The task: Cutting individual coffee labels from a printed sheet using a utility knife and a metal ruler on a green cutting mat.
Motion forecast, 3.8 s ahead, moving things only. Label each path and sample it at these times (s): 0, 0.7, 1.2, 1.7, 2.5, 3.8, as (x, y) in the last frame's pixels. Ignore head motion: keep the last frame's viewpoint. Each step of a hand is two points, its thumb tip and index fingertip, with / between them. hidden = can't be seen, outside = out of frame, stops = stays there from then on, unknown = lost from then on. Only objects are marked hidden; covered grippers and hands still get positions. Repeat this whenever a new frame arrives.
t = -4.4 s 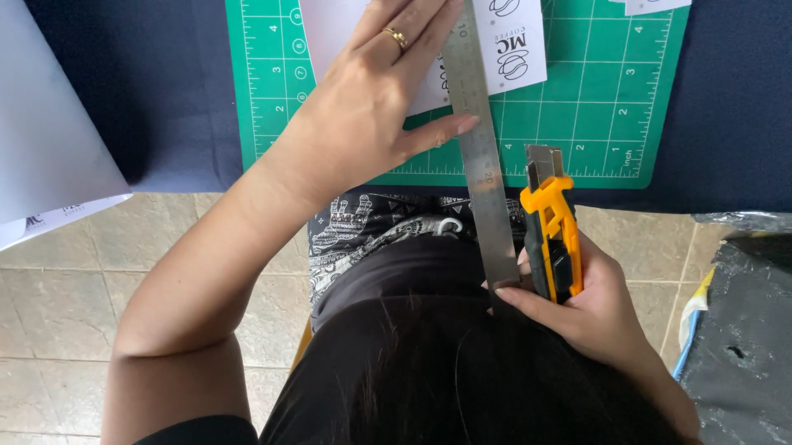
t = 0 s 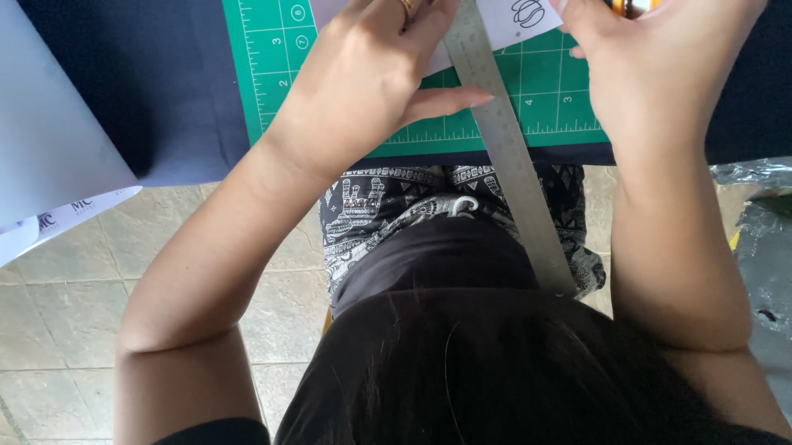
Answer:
yellow and black utility knife: (634, 6) (639, 7) hidden hidden outside (546, 73)
printed coffee label sheet: (427, 22) (379, 31) (374, 37) (376, 35) (390, 14) (388, 33)
left hand: (486, 103)/outside (492, 86)/outside (511, 116)/(471, 1) (502, 122)/outside (502, 124)/outside (467, 92)/outside

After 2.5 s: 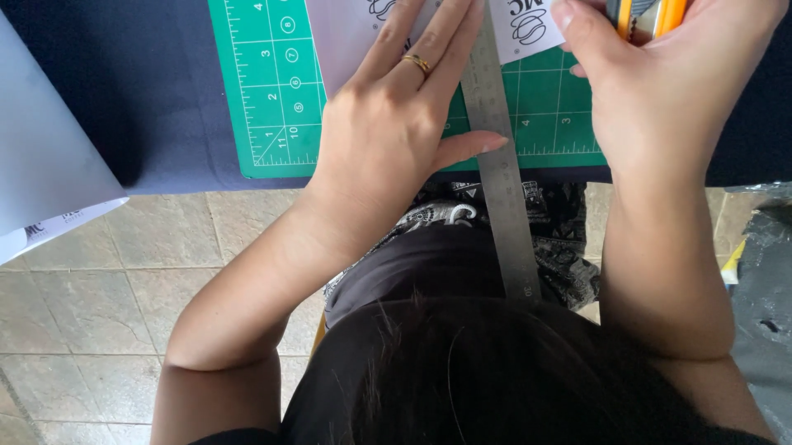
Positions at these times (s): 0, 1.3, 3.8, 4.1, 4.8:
yellow and black utility knife: (648, 17) (541, 98) hidden hidden (505, 184)
metal ruler: (494, 136) (499, 161) (492, 128) (485, 119) (466, 132)
printed coffee label sheet: (384, 27) (382, 45) outside outside (354, 17)
left hand: (499, 141)/(475, 6) (464, 106)/outside (482, 147)/outside (494, 132)/(465, 4) (364, 68)/outside
right hand: outside (545, 143)/(552, 51) unknown

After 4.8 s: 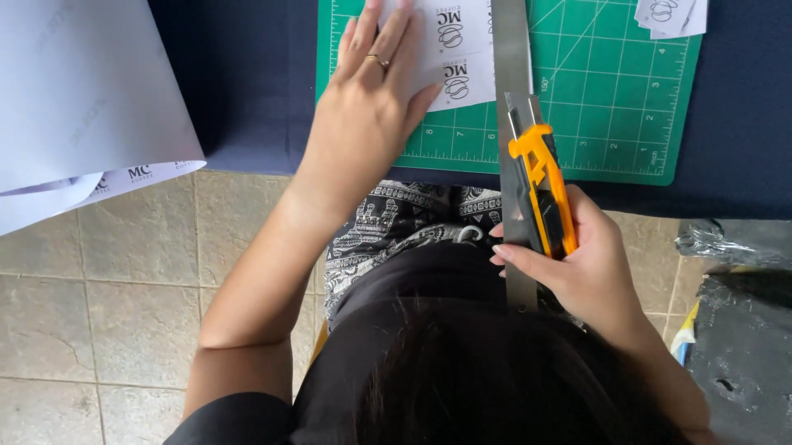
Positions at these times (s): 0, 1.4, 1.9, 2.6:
yellow and black utility knife: (542, 185) (564, 205) (587, 190) (633, 161)
printed coffee label sheet: (443, 43) (509, 48) (514, 48) (509, 52)
left hand: (439, 83)/(418, 17) (522, 121)/(499, 8) (517, 125)/(496, 11) (513, 136)/(490, 6)
right hand: (499, 251)/(520, 208) (520, 265)/(537, 228) (537, 244)/(560, 218) (573, 209)/(597, 194)

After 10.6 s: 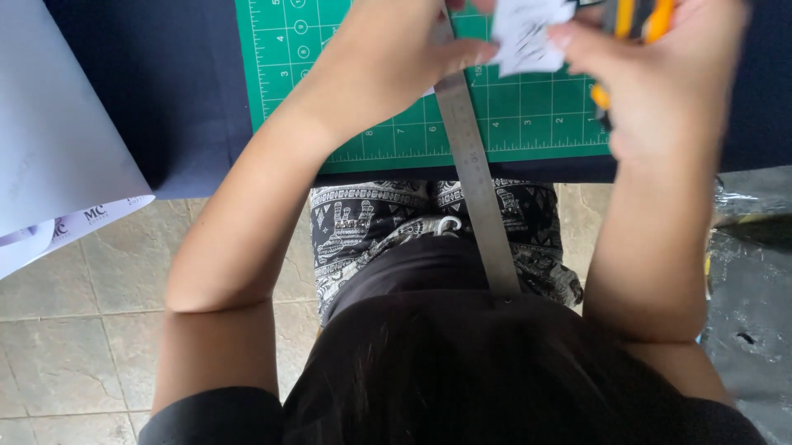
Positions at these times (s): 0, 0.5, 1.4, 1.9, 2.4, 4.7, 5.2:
yellow and black utility knife: (636, 25) (552, 169) (536, 214) (538, 219) (544, 220) (504, 101) (514, 143)
printed coffee label sheet: hidden (381, 66) (415, 39) (431, 14) (428, 8) hidden hidden
cut coffee label: (532, 37) outside stops
right hand: (561, 32)/outside (524, 219)/(567, 206) (512, 276)/(512, 226) (515, 276)/(511, 233) (517, 274)/(514, 238) (508, 116)/(480, 38) (533, 175)/(506, 105)

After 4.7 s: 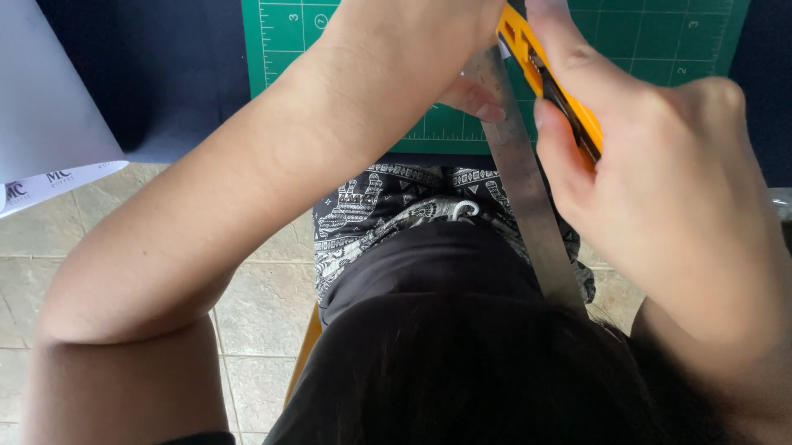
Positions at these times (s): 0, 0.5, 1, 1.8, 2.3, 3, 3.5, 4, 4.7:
yellow and black utility knife: (552, 87) (555, 141) (748, 69) outside outside outside outside outside (565, 159)
metal ruler: hidden hidden (505, 133) (500, 129) (528, 140) (528, 140) (528, 140) (528, 140) (511, 33)
printed coffee label sheet: hidden hidden (516, 4) outside hidden hidden hidden hidden outside
cut coffee label: hidden hidden hidden (558, 15) (597, 107) (653, 97) (645, 8) outside outside
cut coffee label: hidden hidden hidden outside (523, 110) (632, 18) (637, 17) hidden hidden
right hand: (554, 107)/outside (572, 183)/(554, 92) (636, 121)/(733, 20) (550, 6)/outside (597, 106)/(696, 56) (673, 96)/(777, 49) outside outside (513, 226)/(587, 199)

